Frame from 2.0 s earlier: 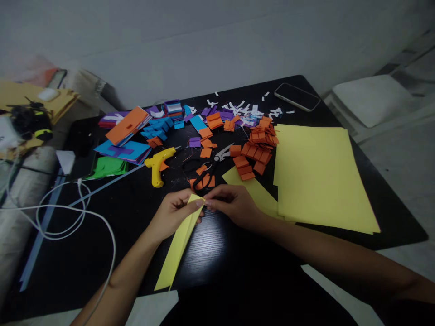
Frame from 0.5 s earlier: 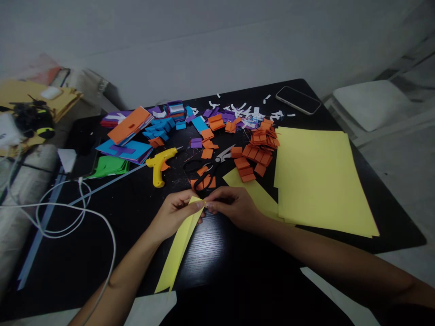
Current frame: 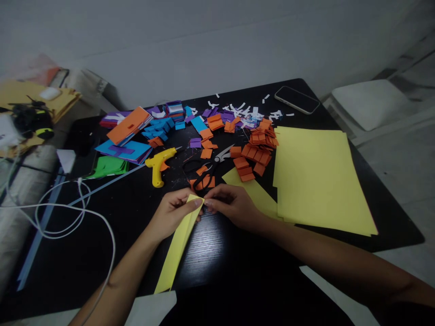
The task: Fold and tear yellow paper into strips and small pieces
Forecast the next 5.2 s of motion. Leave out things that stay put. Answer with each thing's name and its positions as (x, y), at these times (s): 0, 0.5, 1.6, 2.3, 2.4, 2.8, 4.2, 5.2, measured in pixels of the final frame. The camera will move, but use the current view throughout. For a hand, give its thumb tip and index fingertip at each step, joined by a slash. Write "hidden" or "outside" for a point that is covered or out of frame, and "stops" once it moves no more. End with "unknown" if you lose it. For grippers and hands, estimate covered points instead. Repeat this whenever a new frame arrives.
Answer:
folded yellow paper strip: (179, 242) (183, 243) (183, 239) (184, 235) (184, 236) (186, 232) (189, 221) (187, 226)
right hand: (204, 203)/(205, 202) (206, 203)/(207, 206) (207, 198)/(209, 201) (209, 195)/(211, 198) (207, 198)/(211, 203) (205, 198)/(211, 207) (210, 188)/(215, 197) (206, 198)/(211, 202)

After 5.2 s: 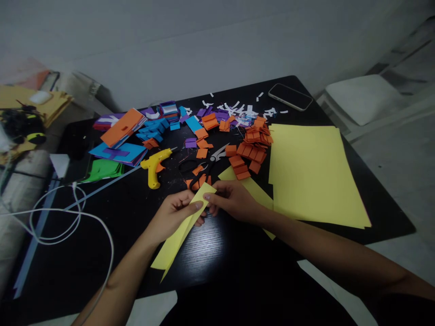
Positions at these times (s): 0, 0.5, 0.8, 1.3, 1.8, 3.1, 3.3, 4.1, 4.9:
folded yellow paper strip: (184, 226) (185, 227) (185, 230) (185, 227) (188, 218) (198, 200) (198, 200) (201, 197) (205, 192)
right hand: (202, 198)/(207, 202) (202, 202)/(207, 204) (202, 202)/(206, 207) (199, 205)/(206, 206) (204, 193)/(211, 198) (207, 188)/(213, 192) (202, 196)/(206, 199) stops

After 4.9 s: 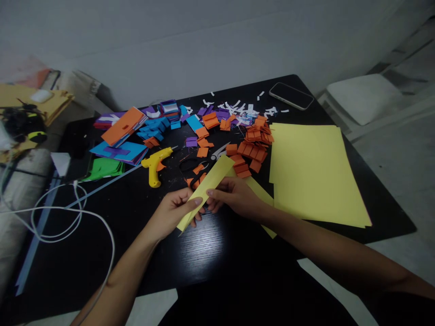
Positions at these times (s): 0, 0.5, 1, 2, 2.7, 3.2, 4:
folded yellow paper strip: (206, 191) (208, 187) (211, 182) (215, 175) (215, 177) (211, 219) (190, 241)
left hand: (204, 200)/(199, 207) (205, 200)/(198, 206) (203, 203)/(200, 205) (198, 198)/(192, 178) (179, 188)/(184, 185) (185, 185)/(179, 176) (208, 207)/(198, 195)
right hand: (204, 194)/(206, 199) (205, 190)/(210, 193) (210, 183)/(214, 187) (215, 174)/(218, 181) (214, 181)/(215, 192) unknown

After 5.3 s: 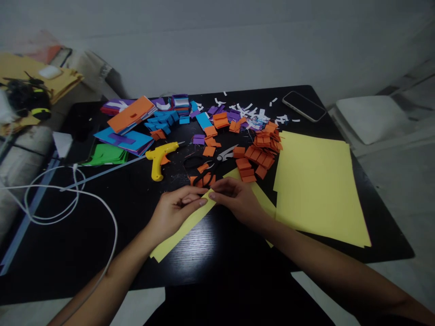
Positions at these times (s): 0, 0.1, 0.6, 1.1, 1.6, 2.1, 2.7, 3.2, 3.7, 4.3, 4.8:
folded yellow paper strip: (185, 226) (185, 226) (187, 230) (187, 229) (187, 231) (189, 227) (188, 236) (191, 239) (203, 235) (214, 236) (225, 237)
left hand: (207, 202)/(208, 193) (207, 201)/(208, 193) (208, 201)/(209, 192) (208, 202)/(209, 192) (207, 201)/(209, 193) (207, 199)/(206, 196) (208, 198)/(206, 206) (207, 197)/(205, 204) (209, 198)/(208, 204) (212, 199)/(211, 207) (206, 200)/(204, 190)

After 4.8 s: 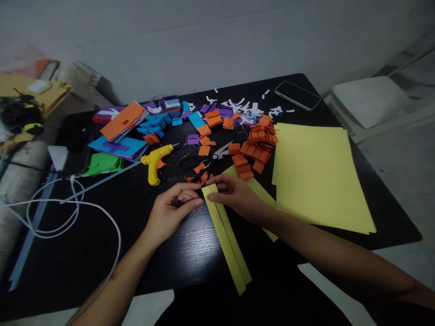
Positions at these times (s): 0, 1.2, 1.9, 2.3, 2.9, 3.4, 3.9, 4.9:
folded yellow paper strip: (226, 235) (231, 233) (232, 231) (234, 232) (232, 229) (233, 225) (225, 221) (208, 221)
left hand: (203, 201)/(201, 190) (205, 205)/(204, 195) (206, 205)/(203, 195) (200, 195)/(199, 199) (196, 193)/(196, 203) (194, 191)/(194, 201) (199, 193)/(196, 204) (184, 224)/(180, 218)
right hand: (207, 198)/(206, 185) (204, 205)/(207, 189) (205, 205)/(206, 192) (205, 206)/(207, 192) (202, 202)/(202, 211) (202, 200)/(203, 210) (198, 209)/(205, 218) (219, 226)/(216, 229)

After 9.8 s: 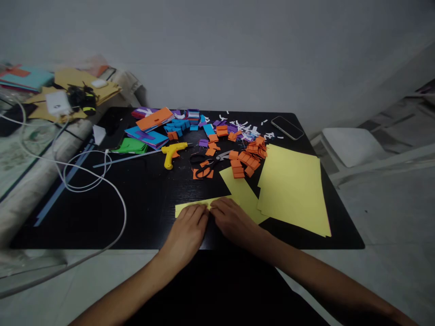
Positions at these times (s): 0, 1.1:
left hand: (201, 219)/(209, 212) (200, 229)/(211, 211)
right hand: (215, 215)/(211, 216) (220, 223)/(212, 207)

